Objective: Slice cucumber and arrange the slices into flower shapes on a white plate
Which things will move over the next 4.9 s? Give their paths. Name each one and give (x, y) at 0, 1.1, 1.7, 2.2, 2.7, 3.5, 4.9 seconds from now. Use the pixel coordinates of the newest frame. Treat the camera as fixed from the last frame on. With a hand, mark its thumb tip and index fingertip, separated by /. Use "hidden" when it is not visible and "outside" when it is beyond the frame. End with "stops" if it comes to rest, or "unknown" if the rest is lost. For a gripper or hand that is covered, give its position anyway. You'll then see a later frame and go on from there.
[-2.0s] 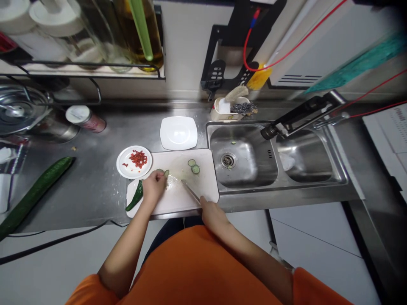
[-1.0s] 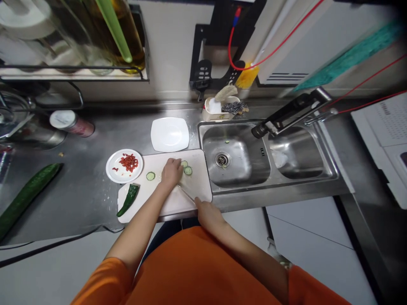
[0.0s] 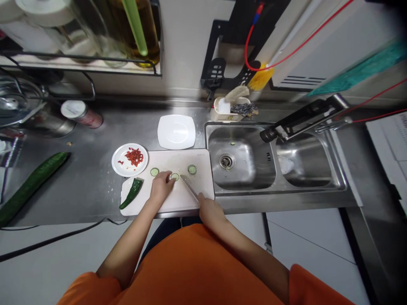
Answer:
round cucumber slice: (175, 176) (175, 176) (170, 175) (154, 172) stops
round cucumber slice: (192, 169) (192, 169) (192, 169) (192, 169) (192, 169) (175, 170) (176, 176)
left hand: (173, 178)/(172, 175) (172, 180)/(173, 174) (167, 176)/(167, 177) (150, 172)/(150, 170) (179, 172)/(180, 167) (172, 171)/(173, 173) (176, 179)/(175, 171)
right hand: (206, 206)/(199, 199) (197, 205)/(191, 197) (205, 216)/(197, 207) (205, 216)/(197, 207) (205, 212)/(198, 206) (207, 213)/(199, 206) (203, 204)/(197, 196)

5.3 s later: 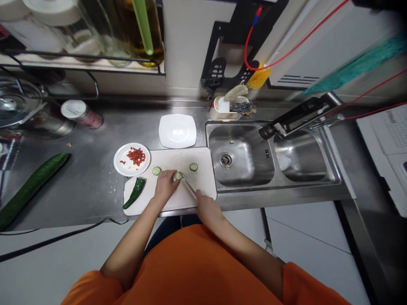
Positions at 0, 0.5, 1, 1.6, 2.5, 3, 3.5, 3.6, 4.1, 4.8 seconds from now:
round cucumber slice: (178, 175) (179, 175) (179, 175) (179, 175) (158, 170) stops
round cucumber slice: (193, 167) (193, 167) (193, 167) (193, 167) (193, 167) (194, 167) (182, 169) (179, 173) stops
left hand: (177, 178)/(177, 172) (176, 179)/(176, 175) (177, 179)/(176, 175) (177, 176)/(178, 174) (154, 169)/(155, 167) (192, 167)/(192, 167) (180, 169)/(180, 167) (176, 173)/(176, 170) (177, 178)/(175, 173) (178, 176)/(176, 171)
right hand: (204, 203)/(197, 195) (202, 204)/(195, 195) (200, 205)/(194, 198) (211, 213)/(203, 206) (213, 210)/(204, 203) (213, 207)/(205, 201) (215, 203)/(207, 198) (216, 203)/(207, 196) (212, 199)/(204, 193) (203, 198)/(196, 193)

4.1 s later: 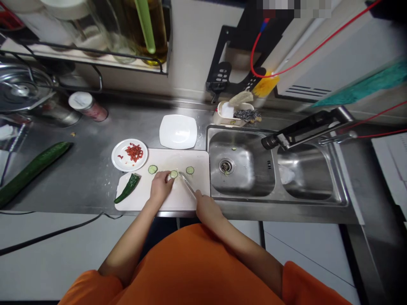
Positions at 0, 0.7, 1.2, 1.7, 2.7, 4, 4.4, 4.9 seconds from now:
round cucumber slice: (174, 174) (174, 174) (174, 174) (173, 176) (152, 169) stops
round cucumber slice: (189, 170) (189, 170) (189, 170) (189, 170) (189, 170) (173, 175) stops
left hand: (172, 178)/(171, 173) (173, 177)/(172, 172) (172, 177)/(172, 172) (169, 176)/(170, 176) (177, 168)/(178, 163) (172, 178)/(172, 173) stops
right hand: (204, 205)/(197, 197) (194, 202)/(189, 196) (194, 204)/(188, 197) (201, 215)/(194, 207) (202, 211)/(195, 204) (196, 207)/(191, 196) (193, 205)/(188, 197) (193, 204)/(187, 196)

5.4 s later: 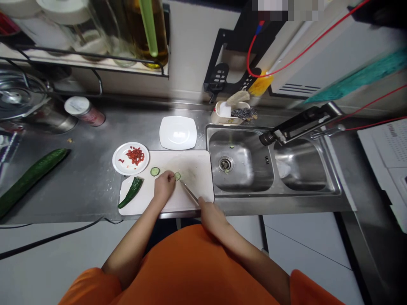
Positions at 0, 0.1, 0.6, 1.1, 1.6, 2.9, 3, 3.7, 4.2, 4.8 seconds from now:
kitchen knife with black handle: (191, 193) (191, 193) (191, 192) (191, 192) (192, 191) (189, 184) (189, 184) (187, 190) stops
short cut cucumber piece: (132, 191) (132, 191) (132, 191) (132, 191) (174, 192) (173, 183) stops
round cucumber slice: (177, 175) (177, 176) (156, 170) stops
left hand: (174, 177)/(174, 176) (172, 176)/(173, 174) (152, 172)/(153, 170) (144, 183)/(136, 177) (182, 188)/(179, 181) (174, 185)/(175, 179) stops
right hand: (208, 212)/(200, 206) (208, 212)/(200, 205) (209, 212)/(200, 204) (208, 211)/(200, 204) (205, 204)/(199, 198) (203, 201)/(196, 196) (203, 201)/(196, 196) (203, 206)/(196, 204) (203, 207)/(196, 205) (202, 204)/(195, 203)

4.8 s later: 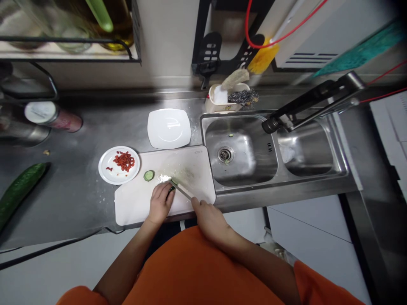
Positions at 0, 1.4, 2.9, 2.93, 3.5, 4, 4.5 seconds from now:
kitchen knife with black handle: (184, 191) (180, 185) (187, 194) (187, 195) (199, 202) (196, 191) (189, 191)
short cut cucumber piece: (169, 191) (169, 189) (118, 207) stops
round cucumber slice: hidden hidden (176, 188) (174, 188) (174, 180) stops
left hand: (172, 192)/(173, 184) (172, 191)/(174, 183) (165, 192)/(161, 182) (171, 192)/(168, 181) (175, 180)/(178, 177) (175, 182)/(172, 176) (173, 183)/(172, 176)
right hand: (202, 208)/(196, 206) (196, 200)/(189, 198) (199, 200)/(189, 191) (199, 200)/(189, 191) (218, 212)/(207, 206) (211, 205)/(205, 202) (204, 205)/(196, 198)

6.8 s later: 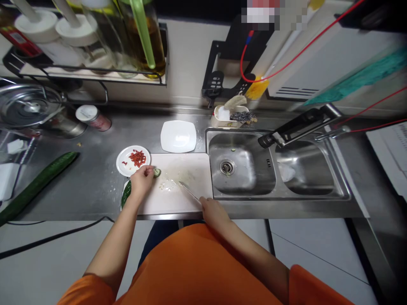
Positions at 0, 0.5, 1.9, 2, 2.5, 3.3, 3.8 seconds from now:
kitchen knife with black handle: (192, 193) (207, 186) (197, 177) stops
square white plate: (178, 136) (178, 136) (179, 136) (179, 136) (183, 161) (181, 169) (182, 168)
left hand: (152, 171)/(153, 168) (151, 173)/(152, 171) (167, 147)/(163, 146) (167, 147)/(163, 147) (168, 175)/(166, 176) (169, 184)/(167, 185) (155, 176)/(152, 171)
right hand: (207, 206)/(202, 205) (209, 201)/(206, 189) (198, 149)/(197, 147) (197, 148)/(196, 147) (203, 175)/(202, 171) (201, 183)/(202, 181) (200, 184)/(201, 181)

